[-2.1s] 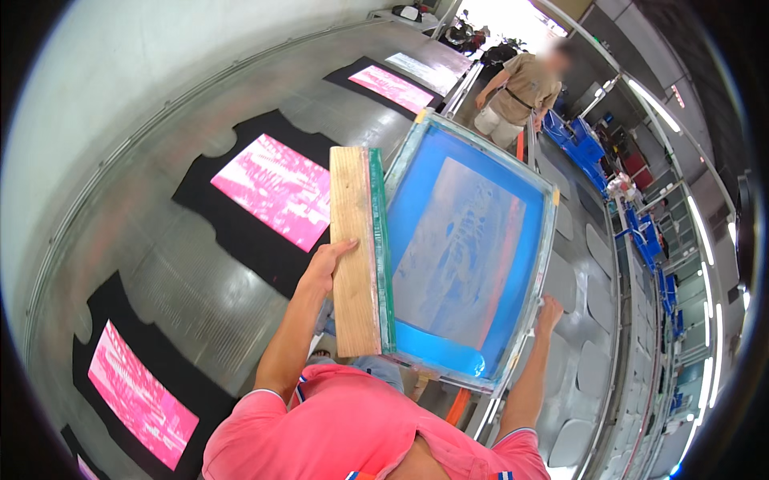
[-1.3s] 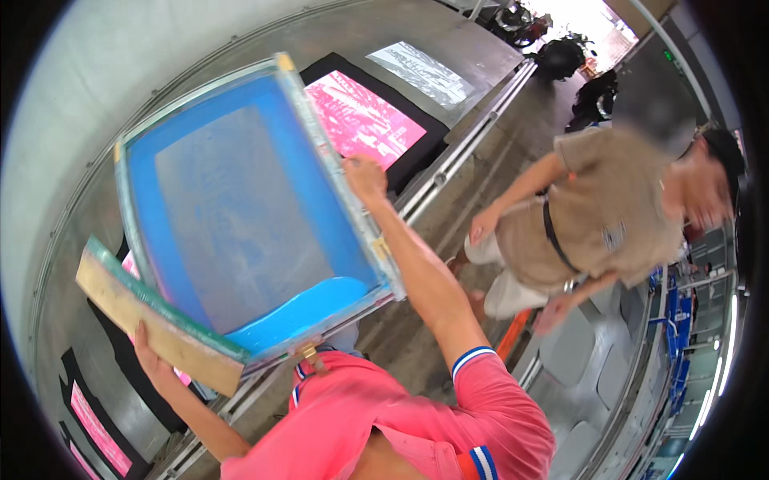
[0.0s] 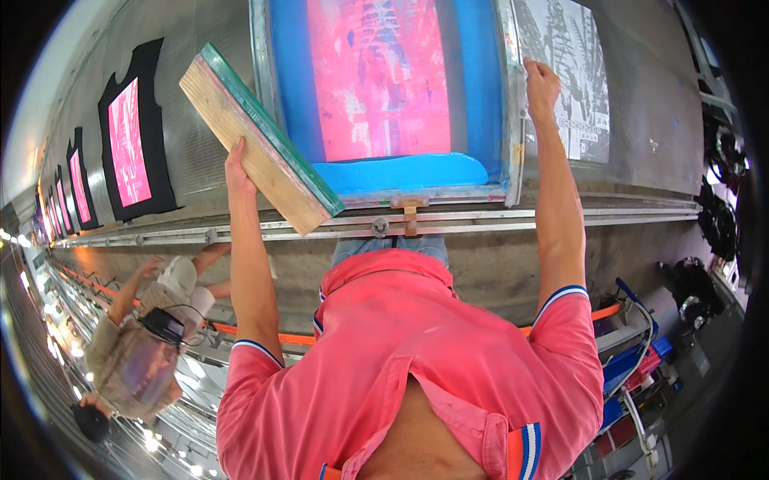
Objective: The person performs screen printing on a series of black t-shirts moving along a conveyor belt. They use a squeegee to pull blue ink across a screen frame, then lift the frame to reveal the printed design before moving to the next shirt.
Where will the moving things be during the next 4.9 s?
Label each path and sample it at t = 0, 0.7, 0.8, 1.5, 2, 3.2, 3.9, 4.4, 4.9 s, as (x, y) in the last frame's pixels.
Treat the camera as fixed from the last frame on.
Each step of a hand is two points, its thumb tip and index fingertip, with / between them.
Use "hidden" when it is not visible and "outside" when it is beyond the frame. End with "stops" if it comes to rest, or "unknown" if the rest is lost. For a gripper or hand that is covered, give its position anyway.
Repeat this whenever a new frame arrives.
blue mesh screen printing frame: (384, 74) (372, 65) (372, 69) (363, 61) (362, 61) (370, 52) (369, 59) (367, 53) (367, 53)
wooden squeegee with green blade: (258, 140) (354, 106) (361, 113) (368, 138) (369, 158) (365, 156) (365, 153) (366, 144) (371, 144)
left hand: (240, 139)/(250, 129) (316, 126)/(318, 110) (327, 129)/(330, 115) (351, 138)/(355, 130) (350, 164)/(358, 151) (358, 164)/(366, 149) (358, 163)/(369, 147) (361, 158)/(372, 139) (366, 158)/(376, 139)
right hand: (526, 59)/(528, 63) (498, 38)/(505, 41) (494, 38)/(501, 41) (484, 32)/(492, 37) (485, 36)/(492, 39) (495, 40)/(500, 43) (504, 56)/(502, 59) (395, 46)/(393, 27) (355, 62)/(352, 36)

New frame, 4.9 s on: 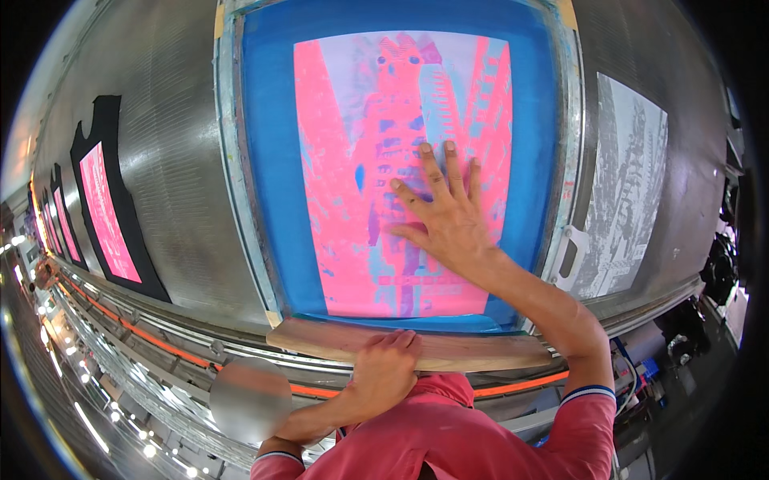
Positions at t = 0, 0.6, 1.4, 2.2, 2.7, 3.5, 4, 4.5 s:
blue mesh screen printing frame: (400, 166) (400, 166) (405, 147) (398, 163) (392, 162) (406, 178) stops
wooden squeegee with green blade: (408, 349) (398, 355) (407, 361) (407, 356) (408, 347) (402, 350) (402, 326) (400, 312)
left hand: (403, 368)/(415, 342) (403, 366)/(413, 339) (397, 370)/(406, 349) (386, 363)/(403, 344) (387, 358)/(406, 336) (393, 362)/(409, 340) (385, 334)/(397, 319) (383, 315)/(387, 303)
right hand: (397, 230)/(396, 184) (508, 201)/(511, 174) (583, 205)/(579, 199) (574, 203)/(571, 195) (570, 213)/(570, 204) (393, 227)/(388, 185) (534, 194)/(546, 163) (575, 199)/(573, 183)

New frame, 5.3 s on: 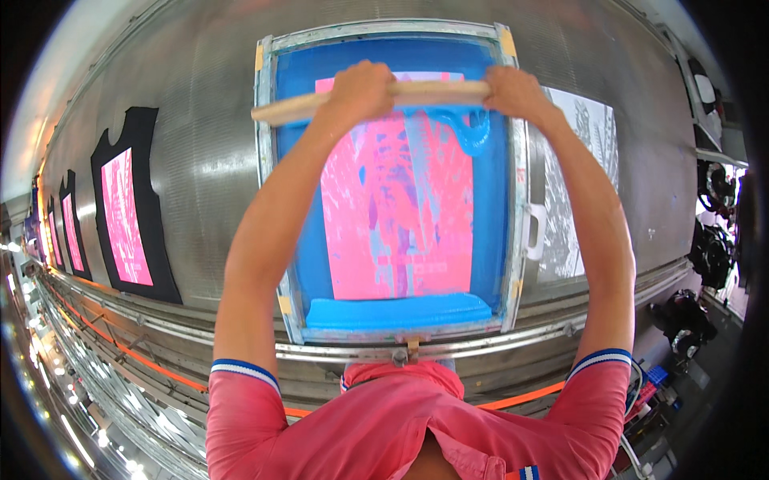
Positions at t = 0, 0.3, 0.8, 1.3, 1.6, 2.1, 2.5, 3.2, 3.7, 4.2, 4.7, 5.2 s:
blue mesh screen printing frame: (396, 186) (396, 186) (396, 186) (396, 186) (396, 186) (396, 186) (396, 186) (396, 186) (396, 186) (396, 186) (398, 180) (385, 200)
wooden squeegee with green blade: (390, 95) (393, 51) (396, 94) (398, 268) (398, 317) (400, 251) (398, 71) (394, 131) (397, 300) (394, 302) (396, 310) (388, 325)
left hand: (384, 99)/(385, 90) (312, 65)/(313, 56) (303, 103)/(316, 89) (311, 273)/(323, 252) (320, 319)/(332, 300) (312, 259)/(323, 244) (307, 86)/(311, 77) (300, 142)/(313, 125) (317, 304)/(328, 285) (350, 311)/(341, 296) (370, 317)/(380, 302) (365, 328)/(375, 311)
right hand: (488, 104)/(483, 85) (482, 59)/(477, 44) (487, 96)/(480, 88) (485, 264)/(479, 255) (477, 316)/(473, 309) (486, 246)/(483, 241) (483, 76)/(480, 64) (484, 135)/(479, 124) (480, 298)/(477, 289) (487, 275)/(502, 243) (525, 180)/(527, 176) (558, 182)/(552, 191)

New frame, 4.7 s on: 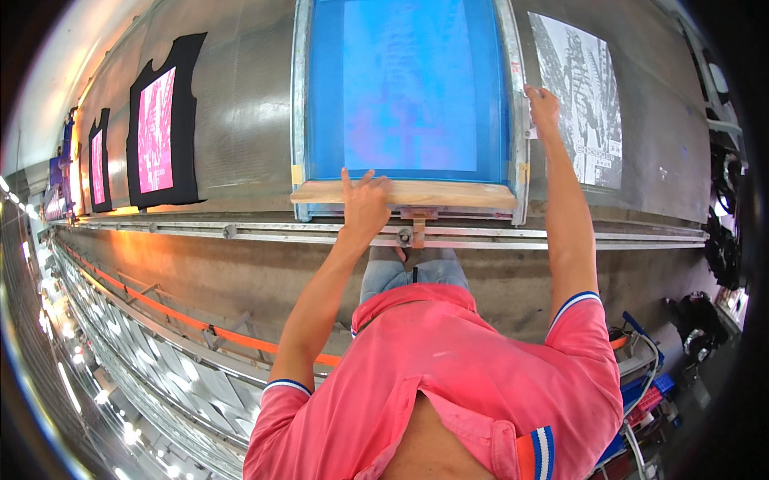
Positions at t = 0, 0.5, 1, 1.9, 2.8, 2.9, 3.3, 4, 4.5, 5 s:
blue mesh screen printing frame: (408, 84) (393, 90) (256, 92) (182, 128) (181, 134) (178, 136) (187, 133) (177, 137) stops
wooden squeegee with green blade: (404, 194) (394, 202) (256, 194) (175, 204) (168, 202) (165, 205) (170, 199) (160, 137) (169, 69) (161, 122)
left hand: (377, 200)/(388, 185) (371, 207)/(381, 188) (242, 203)/(249, 188) (158, 209)/(164, 199) (159, 206)/(164, 197) (157, 207)/(162, 198) (161, 201)/(165, 200) (154, 139)/(160, 135) (148, 86)/(152, 80) (142, 135)/(147, 127)
right hand: (523, 87)/(527, 90) (548, 75)/(546, 88) (391, 43)/(401, 52) (215, 114)/(225, 115) (218, 110)/(228, 110) (217, 109)/(228, 108) (218, 109)/(230, 107) (178, 125)/(185, 111) (194, 52)/(197, 47) (185, 110)/(184, 105)

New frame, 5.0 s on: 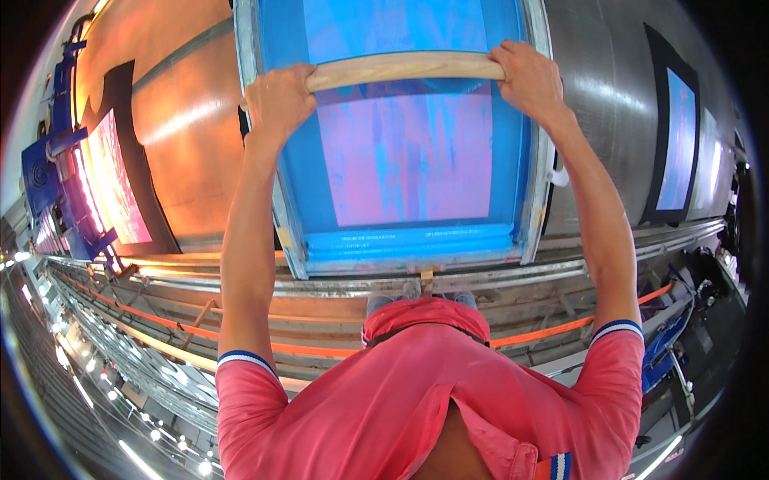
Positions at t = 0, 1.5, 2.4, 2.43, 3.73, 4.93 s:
wooden squeegee with green blade: (400, 67) outside (394, 233) (394, 243) (365, 256) (391, 238)
left hand: (299, 88)/(311, 70) outside (304, 240)/(311, 221) (308, 252)/(314, 234) (259, 293)/(238, 268) (377, 241)/(380, 231)
right hand: (506, 73)/(495, 61) outside (498, 227)/(491, 217) (496, 240)/(489, 230) (485, 260)/(476, 254) (558, 100)/(561, 89)

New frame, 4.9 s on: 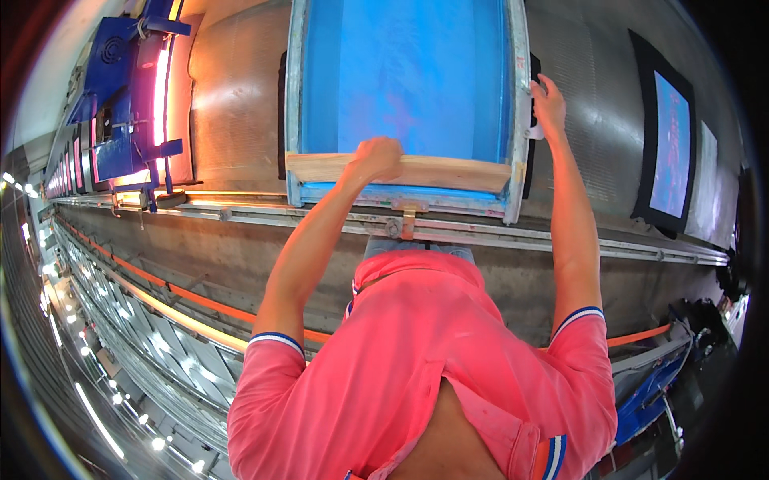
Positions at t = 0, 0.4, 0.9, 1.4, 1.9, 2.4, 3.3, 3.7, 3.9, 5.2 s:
blue mesh screen printing frame: (406, 86) (405, 95) (408, 87) (412, 87) (413, 85) (379, 81) (273, 81) (273, 81) (272, 84) (224, 90)
wooden squeegee with green blade: (399, 170) (395, 172) (401, 16) (410, 13) (403, 180) (368, 193) (254, 184) (255, 184) (253, 185) (206, 178)
left hand: (387, 170)/(391, 165) (383, 178)/(387, 166) (394, 13)/(400, 9) (405, 15)/(411, 9) (397, 186)/(405, 165) (365, 201)/(369, 179) (233, 190)/(242, 173) (233, 192)/(242, 174) (230, 192)/(240, 175) (190, 183)/(196, 174)
right hand: (533, 80)/(537, 77) (534, 90)/(530, 95) (535, 101)/(531, 107) (535, 105)/(534, 112) (531, 87)/(534, 96) (515, 75)/(517, 78) (321, 75)/(334, 76) (310, 74)/(326, 74) (307, 74)/(320, 76) (249, 89)/(260, 88)

